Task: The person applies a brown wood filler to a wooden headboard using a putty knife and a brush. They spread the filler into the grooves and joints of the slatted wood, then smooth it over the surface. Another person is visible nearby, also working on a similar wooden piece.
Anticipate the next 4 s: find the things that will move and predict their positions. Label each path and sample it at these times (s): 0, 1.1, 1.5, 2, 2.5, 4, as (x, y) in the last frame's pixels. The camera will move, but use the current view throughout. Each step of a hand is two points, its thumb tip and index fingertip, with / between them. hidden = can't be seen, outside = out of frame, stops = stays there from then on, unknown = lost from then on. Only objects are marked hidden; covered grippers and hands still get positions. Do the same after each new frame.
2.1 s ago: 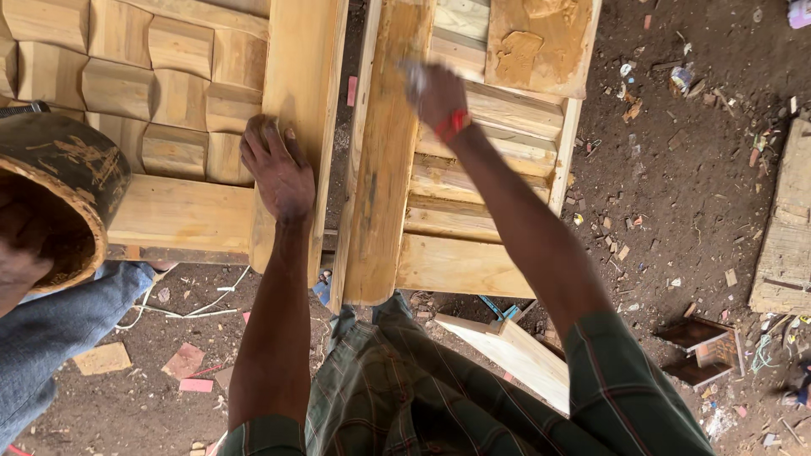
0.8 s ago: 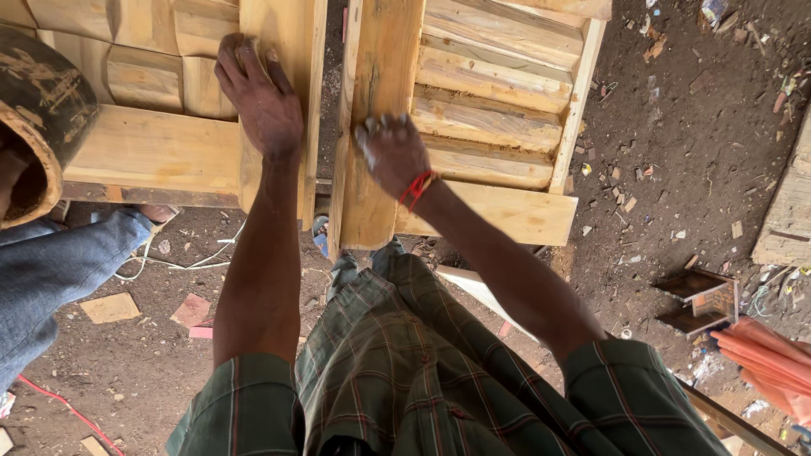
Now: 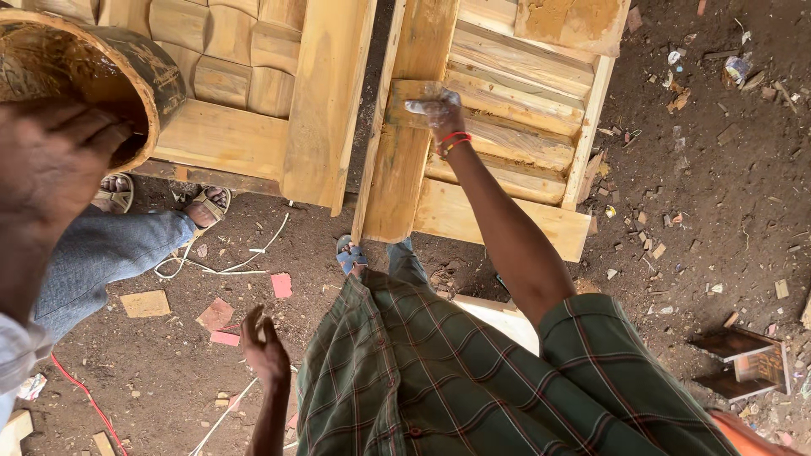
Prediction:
flat metal putty knife: (412, 103) (399, 157) (402, 182) (398, 188) (378, 181) (381, 219)
left hand: (263, 317)/(259, 302) (252, 323)/(247, 311) (251, 331)/(245, 318) (249, 335)/(245, 321) (250, 344)/(245, 330) (256, 346)/(252, 332)
right hand: (424, 101)/(420, 99) (422, 143)/(417, 145) (408, 171)/(401, 171) (409, 176)/(409, 178) (375, 178)/(377, 187) (403, 214)/(397, 218)

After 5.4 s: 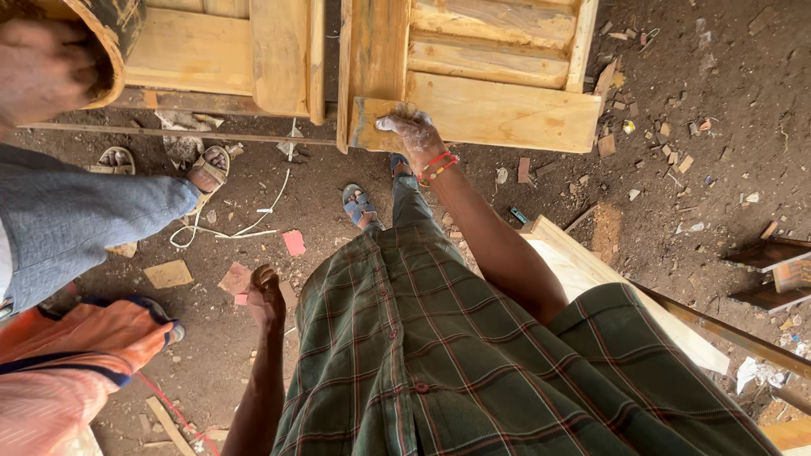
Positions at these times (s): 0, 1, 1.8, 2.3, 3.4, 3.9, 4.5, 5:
flat metal putty knife: (376, 123) (372, 93) (394, 121) outside (503, 102) (482, 137) (561, 166) (605, 114)
left hand: (273, 277)/(267, 266) (279, 277)/(272, 266) (288, 283)/(281, 274) (68, 58)/(80, 47) (293, 255)/(288, 244) (320, 237)/(316, 226) (363, 257)/(356, 247) (377, 223)/(371, 214)
right hand: (386, 123)/(382, 119) (383, 104)/(383, 90) (400, 121)/(383, 109) outside (516, 109)/(511, 92) (504, 142)/(490, 133) (568, 171)/(563, 163) (611, 119)/(610, 115)

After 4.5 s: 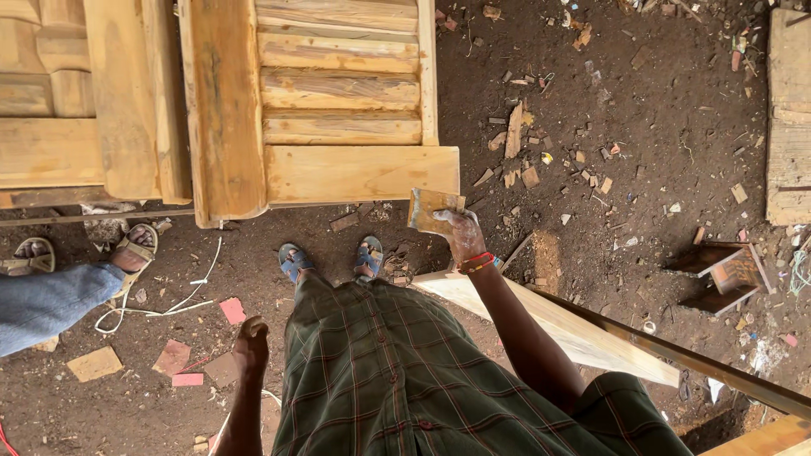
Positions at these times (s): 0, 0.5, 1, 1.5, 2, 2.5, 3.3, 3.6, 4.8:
flat metal putty knife: (435, 210) (462, 160) (454, 41) (426, 72) (433, 100) (434, 116) (479, 122) (496, 124) (472, 54)
left hand: (263, 323)/(258, 313) (274, 286)/(271, 278) (255, 275)/(251, 269) (346, 312)/(337, 308) (396, 318)/(388, 314) (397, 313)/(389, 309) (398, 296)/(389, 293) (422, 331)/(410, 333) (487, 282)/(474, 286)
right hand: (440, 214)/(437, 208) (467, 164)/(468, 159) (468, 33)/(465, 27) (434, 71)/(428, 51) (439, 103)/(424, 87) (440, 118)/(425, 103) (385, 162)/(383, 165) (507, 117)/(500, 110) (489, 61)/(479, 54)

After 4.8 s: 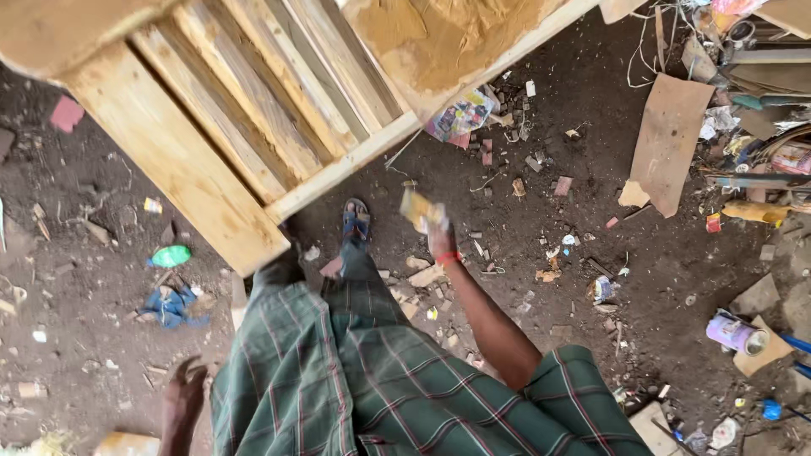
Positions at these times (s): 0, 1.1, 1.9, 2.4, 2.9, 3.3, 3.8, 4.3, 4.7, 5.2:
flat metal putty knife: (418, 209) (380, 227) (409, 147) (334, 194) (473, 208) (524, 272) (519, 217) (482, 191) (467, 184) (358, 128)
left hand: (201, 370)/(196, 359) (235, 384)/(232, 369) (244, 380)/(242, 367) (246, 371)/(243, 359) (242, 364)/(239, 350) (248, 331)/(245, 319) (247, 310)/(250, 294) (241, 321)/(228, 326) (224, 324)/(235, 327) (199, 284)/(203, 274)
right hand: (421, 228)/(424, 215) (377, 228)/(381, 221) (431, 134)/(425, 119) (343, 193)/(343, 164) (496, 195)/(497, 178) (523, 252)/(533, 248) (530, 222)/(529, 209) (498, 197)/(495, 185) (477, 190)/(472, 173) (373, 136)/(371, 114)

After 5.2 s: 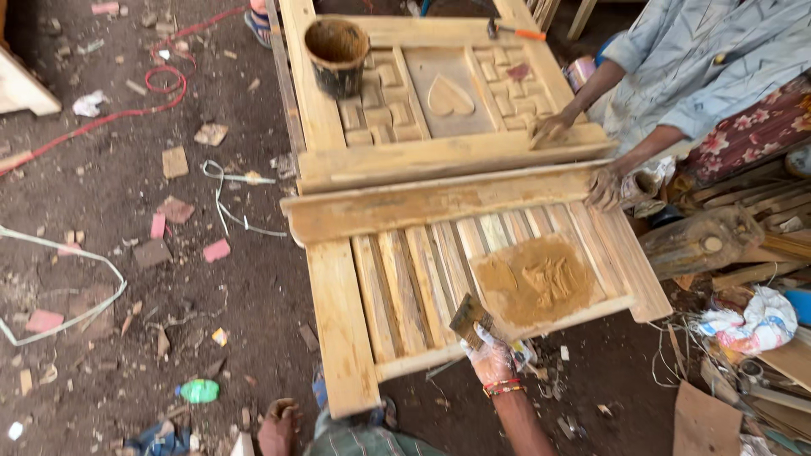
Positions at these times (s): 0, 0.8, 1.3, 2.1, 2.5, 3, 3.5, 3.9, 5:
flat metal putty knife: (471, 319) (381, 235) (332, 223) (310, 223) (325, 221) (363, 211) (379, 215) (385, 216) (412, 204)
left hand: (290, 397)/(294, 390) (329, 312)/(311, 301) (333, 314)/(312, 304) (331, 313)/(311, 303) (332, 313)/(310, 304) (330, 310)/(310, 303) stops
right hand: (482, 327)/(482, 313) (389, 239)/(391, 235) (335, 226)/(347, 220) (317, 226)/(325, 220) (333, 229)/(339, 221) (371, 220)/(380, 213) (387, 218)/(390, 211) (390, 218)/(395, 210) (421, 209)/(424, 203)

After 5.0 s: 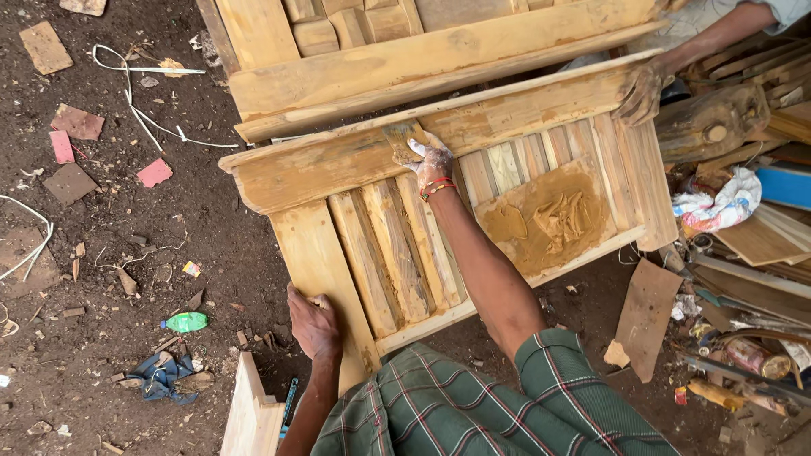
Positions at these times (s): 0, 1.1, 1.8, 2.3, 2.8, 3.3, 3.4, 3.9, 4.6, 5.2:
flat metal putty knife: (404, 141) (474, 233) (460, 277) stops
left hand: (317, 290)/(292, 287) (316, 288)/(286, 286) (285, 365)/(272, 356) (223, 398)/(212, 383) (45, 294)/(45, 278) (262, 77)/(282, 70) (313, 68)/(330, 56) (344, 82)/(368, 66) stops
right hand: (416, 144)/(418, 133) (493, 239)/(482, 226) (521, 260)/(538, 241) (517, 247)/(525, 235) (486, 220)/(483, 212) (456, 117)/(468, 113) (430, 123)/(440, 120) (458, 113)/(466, 117) (414, 124)/(425, 133) (415, 131)/(423, 130)

